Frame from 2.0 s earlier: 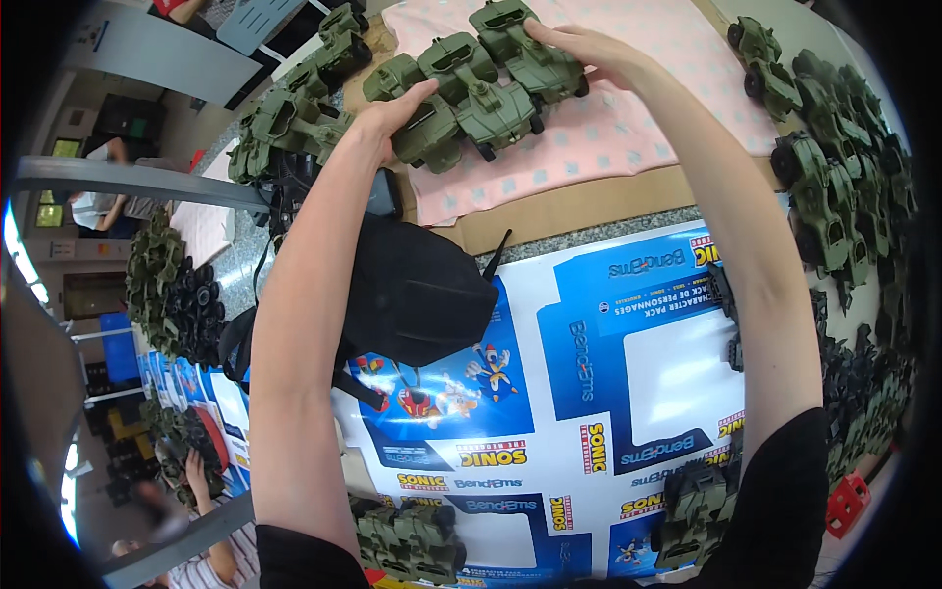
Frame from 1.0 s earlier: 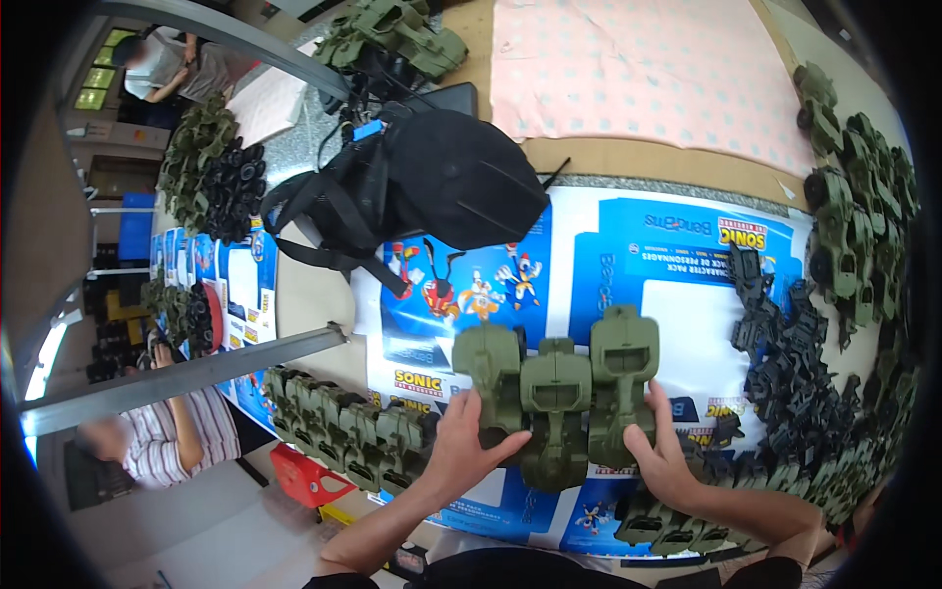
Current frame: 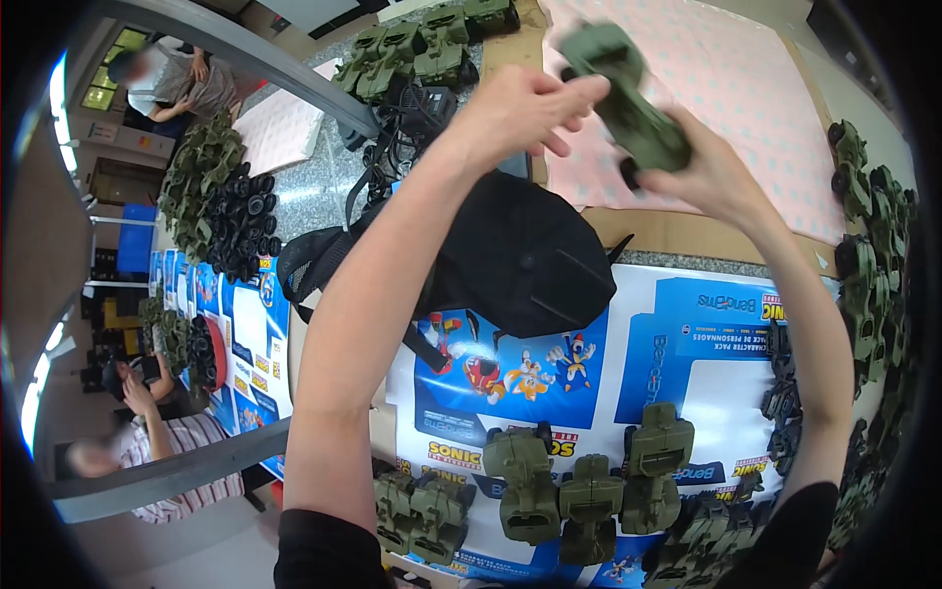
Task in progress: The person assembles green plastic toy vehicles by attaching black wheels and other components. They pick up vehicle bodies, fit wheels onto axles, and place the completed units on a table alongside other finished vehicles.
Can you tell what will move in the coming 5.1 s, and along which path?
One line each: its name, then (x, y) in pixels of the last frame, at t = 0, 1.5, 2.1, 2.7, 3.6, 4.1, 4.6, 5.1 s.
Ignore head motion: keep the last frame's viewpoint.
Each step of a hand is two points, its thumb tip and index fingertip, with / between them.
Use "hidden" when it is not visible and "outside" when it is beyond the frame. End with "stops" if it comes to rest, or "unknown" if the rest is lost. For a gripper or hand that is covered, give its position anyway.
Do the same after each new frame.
green toy vehicle: (624, 100) (670, 434) stops
green toy vehicle: (445, 56) (700, 315) (687, 372) (680, 367) (693, 385) stops
green toy vehicle: (489, 15) (489, 5) (634, 7) (470, 465) outside outside outside outside
left hand: (593, 89)/(563, 108) (507, 24)/outside (692, 82)/(625, 9) (504, 542)/(455, 518) outside outside outside outside
right hand: (644, 179)/(647, 122) (691, 301)/(659, 260) (698, 289)/(672, 267) (665, 361)/(655, 315) outside/(621, 585) outside outside (738, 408)/(765, 381)

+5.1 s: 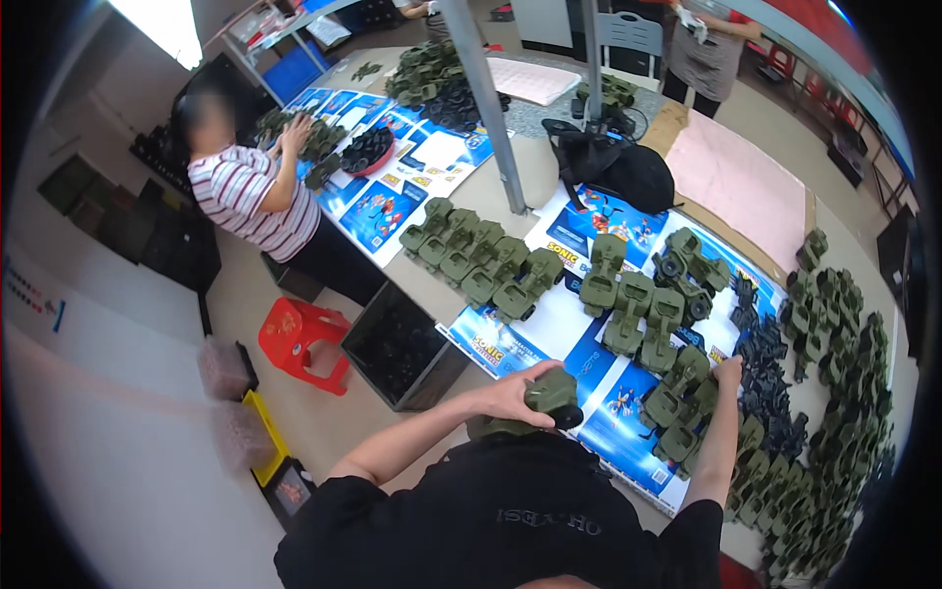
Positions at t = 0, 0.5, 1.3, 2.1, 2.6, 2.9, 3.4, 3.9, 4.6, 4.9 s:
green toy vehicle: (533, 405) (575, 389) (600, 397) (596, 414) (602, 417) (589, 422) (576, 420) (579, 418) (586, 421) (605, 436)
black plastic bumper piece: hidden (694, 392) (671, 412) (643, 425) (650, 422) (646, 427) (643, 420) (645, 413) (642, 431) (642, 447)
left hand: (550, 426)/(565, 365) (583, 417)/(603, 356) (588, 433)/(632, 370) (579, 446)/(635, 402) (604, 459)/(629, 395) (600, 452)/(622, 397) (599, 441)/(606, 395) (605, 438)/(611, 392) (588, 453)/(611, 407) (579, 469)/(630, 412)
right hand: (712, 367)/(733, 360) (700, 396)/(713, 370) (686, 413)/(695, 389) (632, 452)/(644, 402) (661, 421)/(642, 432) (656, 426)/(642, 409) (648, 429)/(636, 406) (647, 428)/(643, 403) (665, 423)/(641, 410) (681, 413)/(637, 407)

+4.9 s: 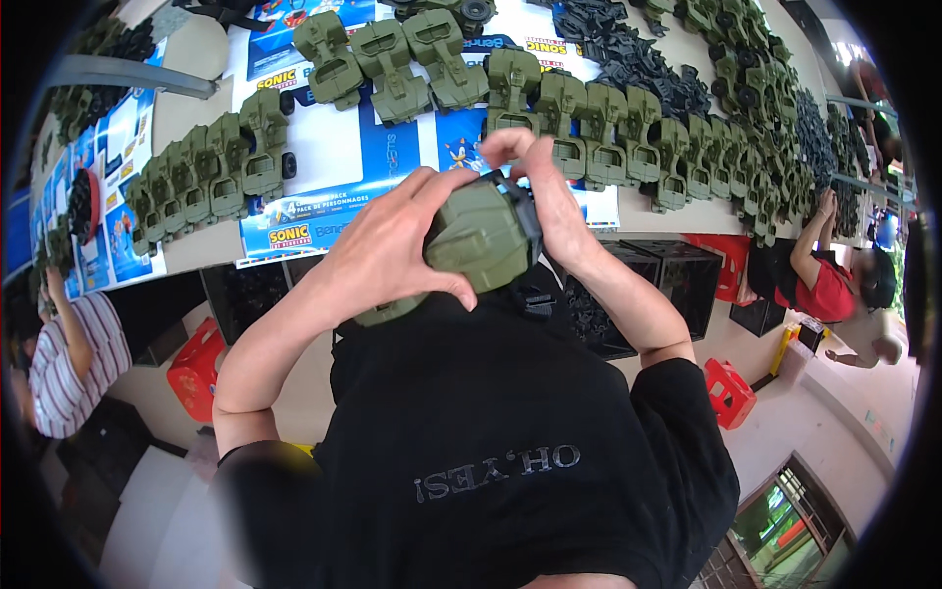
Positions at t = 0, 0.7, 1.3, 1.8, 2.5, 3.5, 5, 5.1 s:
green toy vehicle: (446, 59) (446, 59) (446, 59) (446, 59) (446, 59) (446, 59) (451, 115) (454, 132)
green toy vehicle: (459, 247) (465, 307) (497, 120) (700, 73) (702, 41) (707, 42) hidden hidden
black plastic bumper piece: (524, 216) (518, 296) (477, 40) hidden hidden hidden hidden hidden
black plastic bumper piece: hidden hidden hidden hidden (641, 28) (668, 39) (596, 124) (589, 119)
left hand: (470, 300)/(470, 183) (441, 297)/(478, 249) (518, 108)/(451, 62) (626, 116)/(580, 59) (515, 179)/(498, 162) (480, 215)/(468, 203) (425, 123)/(415, 57) (421, 146)/(423, 74)
right hand: (543, 140)/(476, 168) (513, 218)/(462, 249) (513, 194)/(570, 115) (673, 112)/(706, 92) (692, 65)/(712, 51) (661, 48)/(675, 35) (570, 154)/(585, 104) (569, 143)/(582, 94)

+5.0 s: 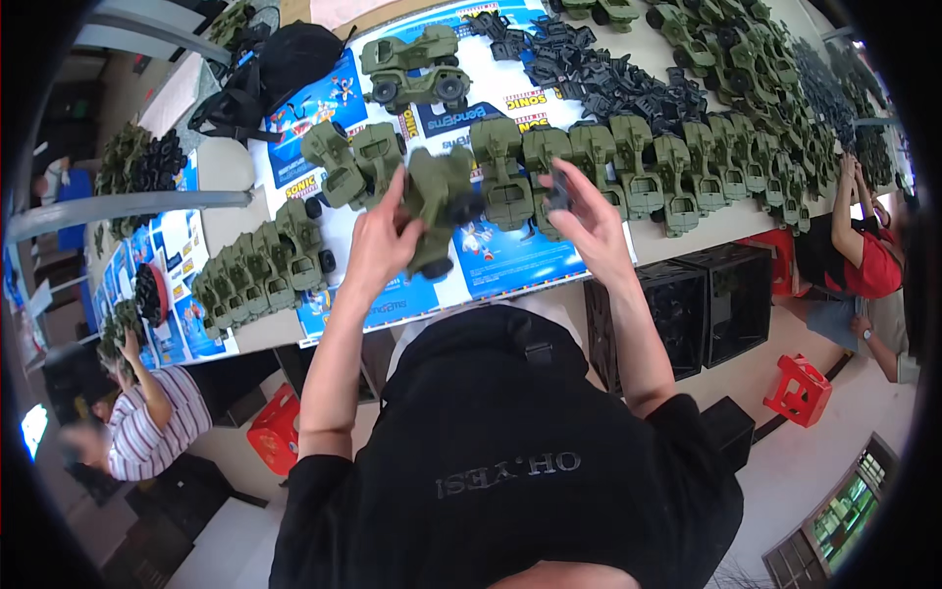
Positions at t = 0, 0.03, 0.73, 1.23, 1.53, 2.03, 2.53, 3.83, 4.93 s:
green toy vehicle: (437, 209) (441, 227) (388, 230) (428, 236) (462, 280) (431, 322) (430, 329) (446, 349) (457, 370)
black plastic bumper piece: (556, 190) (547, 188) (478, 221) (492, 162) (494, 181) (495, 275) (487, 295) (513, 299) (511, 344)
left hand: (419, 221)/(396, 163) (418, 244)/(404, 180) (386, 230)/(397, 220) (416, 292)/(437, 283) (483, 305)/(444, 228) (459, 329)/(448, 254) (468, 352)/(445, 276) (500, 370)/(476, 293) (493, 400)/(477, 312)
right hand: (542, 223)/(549, 167) (538, 214)/(543, 158) (477, 243)/(487, 178) (496, 166)/(489, 148) (491, 190)/(491, 182) (505, 302)/(479, 251) (498, 317)/(474, 267) (494, 227)/(491, 275) (474, 273)/(448, 301)

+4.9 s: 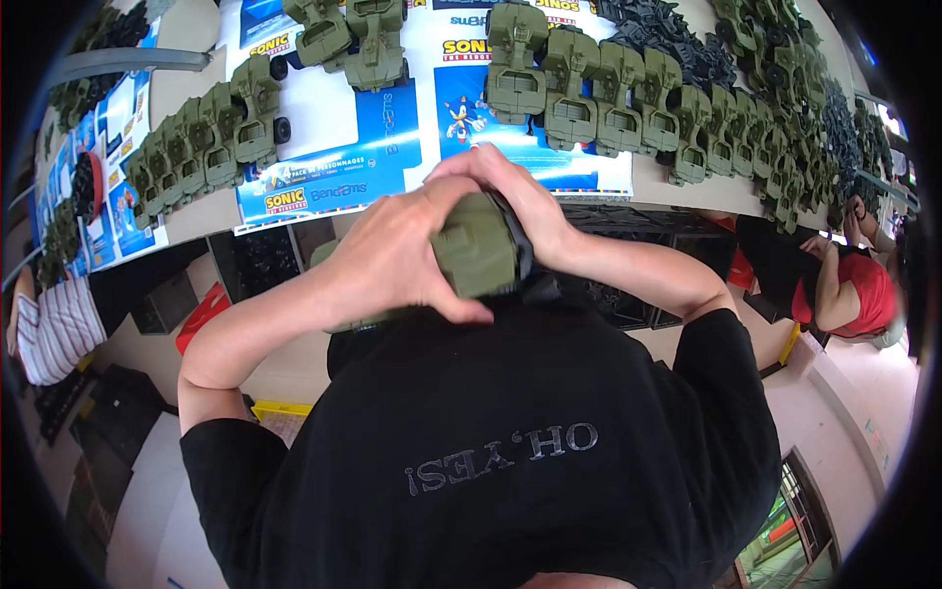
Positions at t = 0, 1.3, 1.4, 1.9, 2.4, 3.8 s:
green toy vehicle: (442, 265) (426, 224) (426, 225) (426, 221) (425, 228) (436, 271)
black plastic bumper piece: (517, 243) (516, 152) (516, 153) (523, 148) (516, 154) (523, 266)
left hand: (476, 313)/(472, 197) (472, 252)/(453, 158) (473, 253)/(453, 158) (469, 246)/(455, 153) (467, 252)/(452, 157) (429, 307)/(420, 214)
right hand: (487, 144)/(436, 178) (525, 175)/(488, 126) (532, 174)/(488, 128) (559, 175)/(495, 116) (543, 186)/(485, 116) (489, 166)/(430, 202)

